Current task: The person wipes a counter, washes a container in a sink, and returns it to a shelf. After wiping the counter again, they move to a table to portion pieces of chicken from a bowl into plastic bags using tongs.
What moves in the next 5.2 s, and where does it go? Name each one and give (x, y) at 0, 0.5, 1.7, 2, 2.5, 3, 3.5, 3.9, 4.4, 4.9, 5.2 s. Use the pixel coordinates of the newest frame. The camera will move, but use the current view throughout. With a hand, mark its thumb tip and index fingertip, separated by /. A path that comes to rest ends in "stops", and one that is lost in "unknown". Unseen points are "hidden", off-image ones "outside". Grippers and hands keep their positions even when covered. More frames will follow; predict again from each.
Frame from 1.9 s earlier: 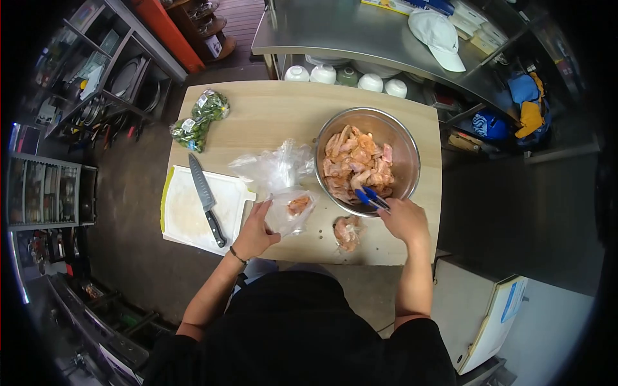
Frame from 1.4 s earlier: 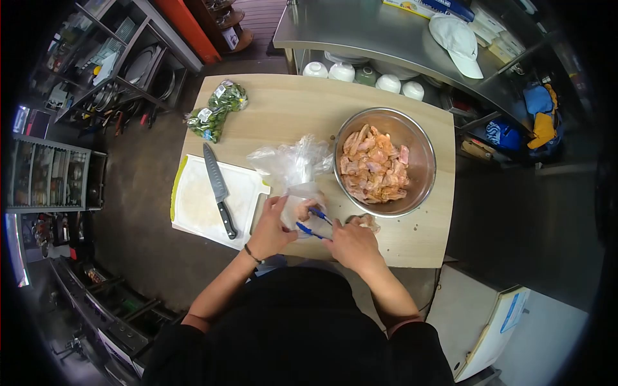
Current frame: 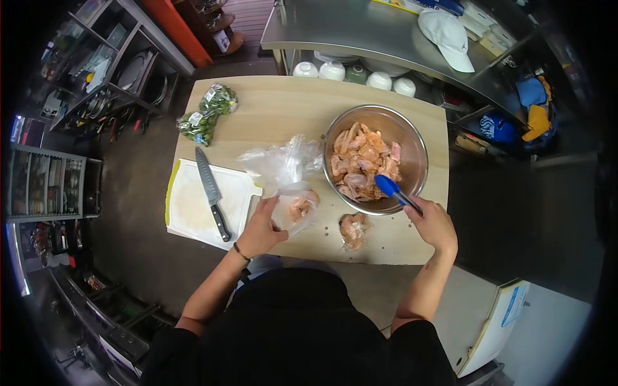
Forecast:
blue-tipped tongs: (397, 194) (373, 189) (398, 189) (405, 182) stops
clear plastic bag with chicken: (296, 209) (297, 211) (294, 214) (297, 213) (396, 255) (404, 232) (413, 237) stops
clear plastic bag: (259, 162) (259, 162) (259, 162) (259, 162) (259, 162) (259, 162) (264, 166) (309, 187) (297, 210) (323, 206) (321, 200)
left hand: (286, 230)/(277, 193) (286, 234)/(280, 195) (282, 233)/(274, 198) (284, 234)/(277, 199) (365, 255)/(366, 240) (359, 230)/(363, 216) (246, 164)/(242, 170) (265, 206)/(266, 214) (254, 187)/(280, 191) (259, 182)/(265, 182) (268, 189)/(255, 177)
right hand: (406, 207)/(408, 202) (383, 198)/(390, 194) (390, 201)/(409, 185) (314, 212)/(321, 210) (427, 257)/(426, 261) (414, 244)/(415, 243) (385, 218)/(388, 216) (312, 214)/(307, 201) (330, 227)/(322, 230) (377, 215)/(369, 211) (351, 218)/(352, 216)

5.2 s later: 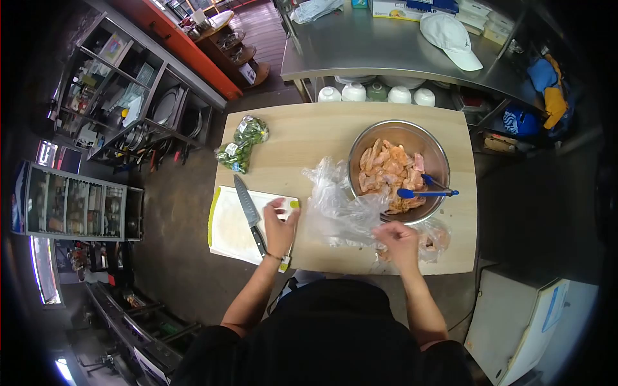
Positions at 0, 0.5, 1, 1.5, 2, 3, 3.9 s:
clear plastic bag: (348, 214) (336, 224) (344, 235) (345, 230) (342, 230) (340, 215) (336, 211)
left hand: (299, 208)/(287, 198) (339, 237)/(337, 238) (323, 222)/(329, 221) (327, 232)/(331, 215) (320, 230)/(323, 218) (333, 233)/(330, 211) (331, 233)/(327, 209)
right hand: (376, 229)/(376, 227) (345, 245)/(351, 247) (357, 241)/(353, 230) (378, 222)/(375, 224) (359, 240)/(368, 222) (418, 195)/(429, 179) (428, 190)/(436, 186)

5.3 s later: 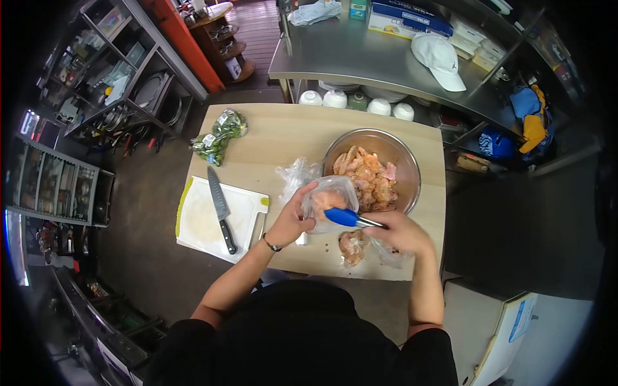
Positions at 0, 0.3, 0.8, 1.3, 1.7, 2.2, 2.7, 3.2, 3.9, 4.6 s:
blue-tipped tongs: (354, 219) (312, 230) (309, 233) (337, 242) (404, 179) (371, 174) (414, 179) (359, 227) (372, 209) (367, 175)
clear plastic bag: (329, 202) (302, 219) (303, 222) (320, 231) (319, 233) (316, 232) (318, 232) (317, 225) (314, 228) (313, 231)
marinated chicken piece: (328, 201) (295, 218) (313, 226) (330, 233) (331, 231) (328, 226) (328, 226) (325, 228) hidden hidden
marinated chicken piece: hidden hidden hidden hidden hidden hidden (390, 166) (336, 216) (313, 227) (314, 230)
left hand: (312, 220)/(316, 182) (291, 230)/(293, 203) (300, 233)/(309, 209) (302, 233)/(309, 215) (301, 233)/(307, 223) (296, 239)/(304, 226) (297, 239)/(305, 226) (306, 234)/(309, 208) (294, 235)/(303, 212) (294, 239)/(304, 220)
right hand: (370, 226)/(364, 213) (320, 240)/(328, 231) (320, 239)/(327, 234) (346, 255)/(358, 238) (408, 187)/(414, 186) (380, 180)/(388, 168) (421, 185)/(413, 188) (367, 238)/(368, 222) (380, 226)/(388, 207) (370, 185)/(379, 181)

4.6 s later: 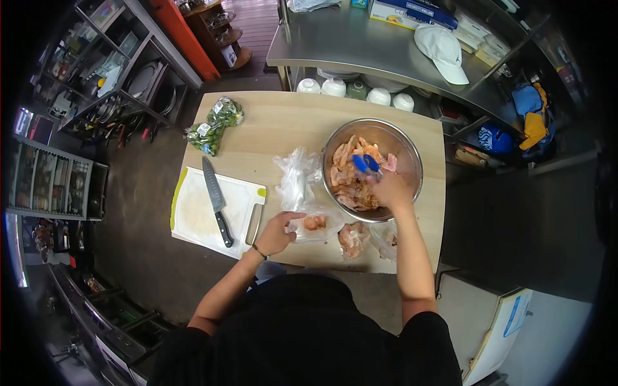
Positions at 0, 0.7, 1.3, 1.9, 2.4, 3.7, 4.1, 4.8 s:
blue-tipped tongs: (369, 167) (376, 216) (363, 168) (375, 196) (401, 224) (456, 213) (459, 259) (459, 259)
clear plastic bag: (313, 224) (311, 220) (308, 218) (306, 218) (307, 218) (321, 222) (405, 249) (415, 217)
marinated chicken piece: hidden (354, 188) (304, 218) (303, 218) (305, 218) hidden hidden hidden
marinated chicken piece: hidden hidden hidden (346, 184) (378, 219) hidden hidden hidden
left hand: (293, 233)/(304, 213) (295, 227)/(298, 199) (292, 228)/(293, 198) (290, 228)/(291, 198) (289, 229)/(293, 197) (308, 231)/(314, 214) (400, 245)/(403, 238) (359, 208)/(358, 192)
right hand: (372, 177)/(380, 173) (384, 232)/(381, 219) (366, 179)/(375, 172) (387, 207)/(377, 199) (412, 232)/(390, 227) (454, 223)/(459, 218) (455, 268)/(461, 263) (455, 268)/(461, 263)

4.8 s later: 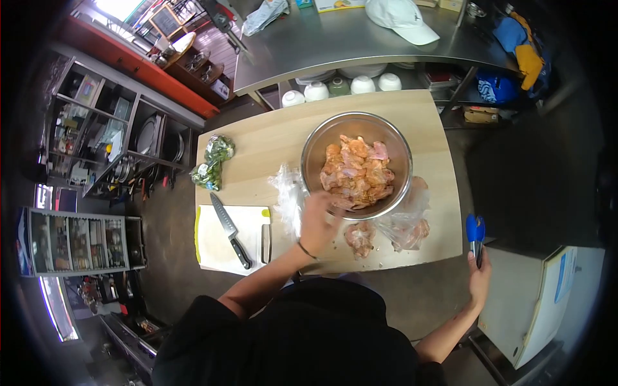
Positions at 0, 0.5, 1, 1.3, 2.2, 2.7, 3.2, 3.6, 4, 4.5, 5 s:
blue-tipped tongs: (476, 237) (423, 172) (288, 198) (338, 176) (343, 199) (356, 195) (368, 190) (346, 198) (360, 201) (363, 203) (352, 175)
clear plastic bag: (285, 185) (266, 184) (278, 219) (285, 215) (304, 219) (304, 217) (311, 224) (306, 216) (294, 219) (310, 240) (288, 216)
left hand: (341, 209)/(335, 195) (255, 188)/(255, 190) (254, 200)/(259, 201) (251, 204)/(251, 203) (280, 208)/(289, 217) (263, 209)/(265, 199) (289, 235)/(294, 218) (289, 217)/(293, 211) (260, 205)/(273, 198) (290, 229)/(293, 226) (273, 214)/(278, 218)
right hand: (472, 249)/(480, 241) (422, 199)/(428, 179) (283, 221)/(289, 202) (316, 201)/(323, 187) (318, 222)/(331, 202) (330, 210)/(337, 199) (336, 202)/(347, 190) (321, 223)/(325, 202) (333, 218)/(339, 198) (328, 221)/(340, 209) (353, 188)/(372, 164)

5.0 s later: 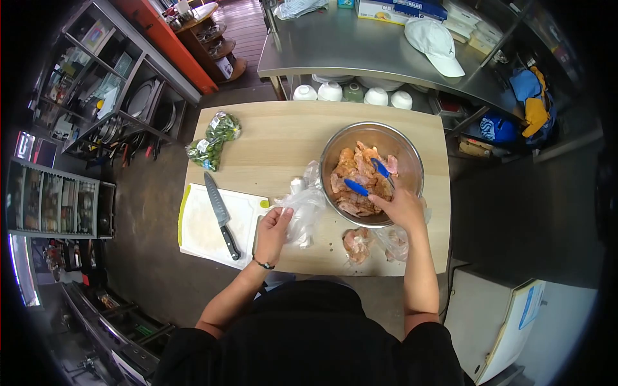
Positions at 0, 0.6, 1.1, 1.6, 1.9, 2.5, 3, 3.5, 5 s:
blue-tipped tongs: (373, 183) (375, 172) (405, 173) (393, 181) (414, 195) (350, 221) (354, 229) (388, 195) (337, 226)
clear plastic bag: (302, 212) (303, 216) (305, 215) (314, 213) (326, 207) (327, 204) (308, 214) (308, 227) (306, 223)
marinated chicken piece: hidden hidden hidden hidden (397, 175) (329, 205) (304, 211) (308, 226) (306, 222)
left hand: (290, 208)/(293, 213) (291, 213)/(293, 215) (292, 212)/(295, 214) (299, 207)/(302, 208) (307, 200)/(311, 200) (313, 188)/(319, 188) (288, 194)/(297, 192) (288, 208)/(295, 203) (287, 201)/(298, 202)
right hand: (373, 196)/(392, 176) (380, 180)/(387, 170) (406, 179)/(416, 179) (400, 187)/(402, 187) (420, 200)/(408, 201) (355, 232)/(351, 229) (367, 243)/(378, 222) (399, 201)/(403, 203) (348, 241)/(354, 224)

